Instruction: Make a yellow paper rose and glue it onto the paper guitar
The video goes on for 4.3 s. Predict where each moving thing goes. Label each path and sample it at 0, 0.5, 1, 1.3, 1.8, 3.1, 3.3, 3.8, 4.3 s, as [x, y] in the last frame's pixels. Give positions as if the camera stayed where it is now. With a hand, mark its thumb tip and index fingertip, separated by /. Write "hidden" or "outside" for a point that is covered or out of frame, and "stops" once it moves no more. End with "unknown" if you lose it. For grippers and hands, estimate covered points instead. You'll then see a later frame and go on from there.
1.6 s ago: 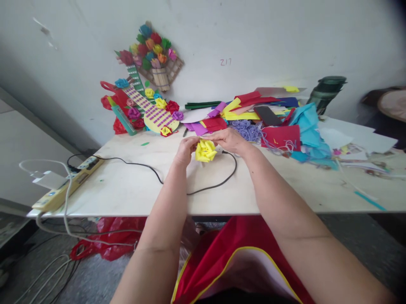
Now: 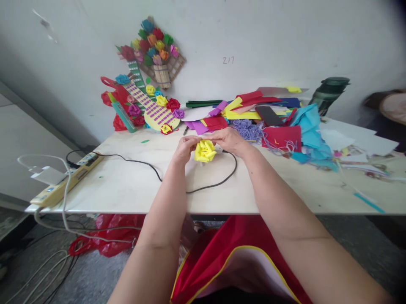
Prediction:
yellow paper rose: [205, 151] [205, 151] [205, 151] [207, 151] [207, 151] [209, 149] [208, 149] [202, 143] [198, 138]
white hot glue gun: [216, 151] [216, 151] [216, 151] [216, 151] [216, 151] [216, 151] [216, 151] [216, 151] [208, 151]
thin wooden stick: [207, 139] [206, 138] [207, 138] [207, 138] [208, 137] [209, 137] [209, 137] [215, 130] [216, 125]
left hand: [200, 140]/[200, 142] [200, 140]/[200, 142] [202, 140]/[202, 143] [203, 141]/[203, 143] [203, 141]/[202, 143] [206, 137]/[203, 144] [205, 136]/[202, 143] [199, 133]/[197, 136] [192, 130]/[191, 133]

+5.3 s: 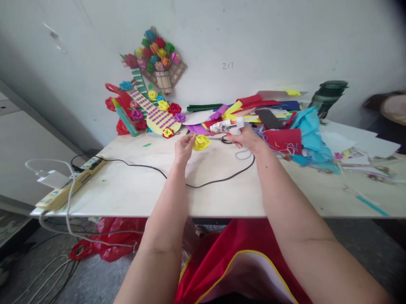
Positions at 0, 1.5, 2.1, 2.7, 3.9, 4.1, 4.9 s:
yellow paper rose: [201, 143] [203, 144] [203, 143] [202, 143] [193, 138] [197, 141] [208, 150]
white hot glue gun: [229, 126] [224, 131] [223, 131] [226, 128] [212, 152] [218, 152] [218, 152]
thin wooden stick: [216, 131] [216, 131] [216, 131] [216, 131] [216, 131] [217, 125] [215, 141]
left hand: [196, 136]/[197, 137] [198, 136]/[199, 137] [197, 136]/[199, 136] [196, 136]/[197, 136] [185, 133]/[186, 135] [190, 135]/[190, 135] [205, 142]/[206, 142]
right hand: [223, 138]/[231, 140] [220, 143]/[231, 141] [221, 143]/[226, 137] [222, 139]/[230, 138] [216, 153]/[209, 149] [217, 141]/[214, 137] [214, 142]/[208, 141]

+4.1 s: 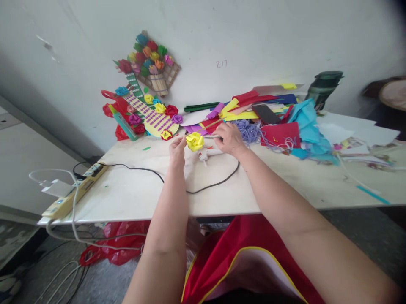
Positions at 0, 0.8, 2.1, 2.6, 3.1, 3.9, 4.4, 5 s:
yellow paper rose: [195, 142] [206, 150] [206, 145] [203, 143] [201, 142] stops
thin wooden stick: [213, 125] [211, 141] [215, 138] [214, 136] stops
left hand: [188, 136]/[188, 136] [203, 142]/[204, 142] [206, 147]/[204, 141] [204, 146]/[201, 140] [200, 146]/[196, 137] stops
right hand: [215, 140]/[212, 136] [212, 142]/[207, 141] [212, 139]/[206, 137] [212, 137]/[210, 138] [214, 136]/[217, 141] [217, 137]/[217, 138] [219, 136]/[221, 141] [218, 137]/[220, 140]

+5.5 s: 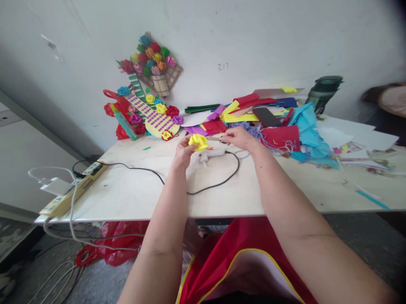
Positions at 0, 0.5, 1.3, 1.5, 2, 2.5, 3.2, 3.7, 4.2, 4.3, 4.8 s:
yellow paper rose: [199, 143] [192, 139] [194, 143] [195, 145] [199, 149] [200, 147] [203, 147] [204, 148] [204, 149] [203, 150] [201, 154]
thin wooden stick: [217, 139] [216, 135] [215, 126] [209, 132] [206, 137] [204, 137] [205, 136] [205, 137] [206, 137] [206, 137] [205, 141]
left hand: [198, 146]/[194, 137] [192, 141]/[186, 135] [194, 143]/[188, 139] [195, 144]/[188, 140] [199, 147]/[197, 137] [200, 146]/[199, 139] [203, 147]/[202, 140] [204, 149]/[204, 141] [198, 143]/[201, 140] [196, 139]/[200, 140] [199, 141]/[198, 144]
right hand: [219, 139]/[227, 144] [219, 138]/[229, 143] [215, 129]/[219, 137] [213, 135]/[215, 141] [212, 137]/[210, 136] [211, 140]/[206, 134] [212, 139]/[205, 133] [213, 139]/[207, 135] [213, 140]/[205, 135] [213, 141]/[204, 136] [211, 144]/[202, 139]

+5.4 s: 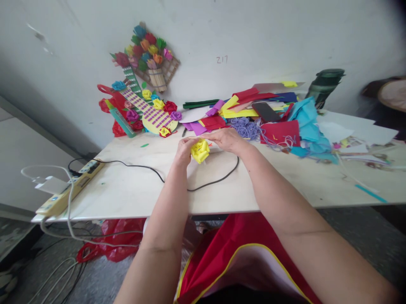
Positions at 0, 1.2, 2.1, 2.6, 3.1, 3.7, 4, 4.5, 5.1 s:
right hand: [210, 142]/[200, 136] [206, 139]/[204, 139] [208, 140]/[208, 140] [209, 140]/[209, 140] [208, 140]/[209, 140] [208, 139]/[208, 139] [209, 139]/[209, 138] [208, 137]/[209, 138] [209, 141]/[205, 139]

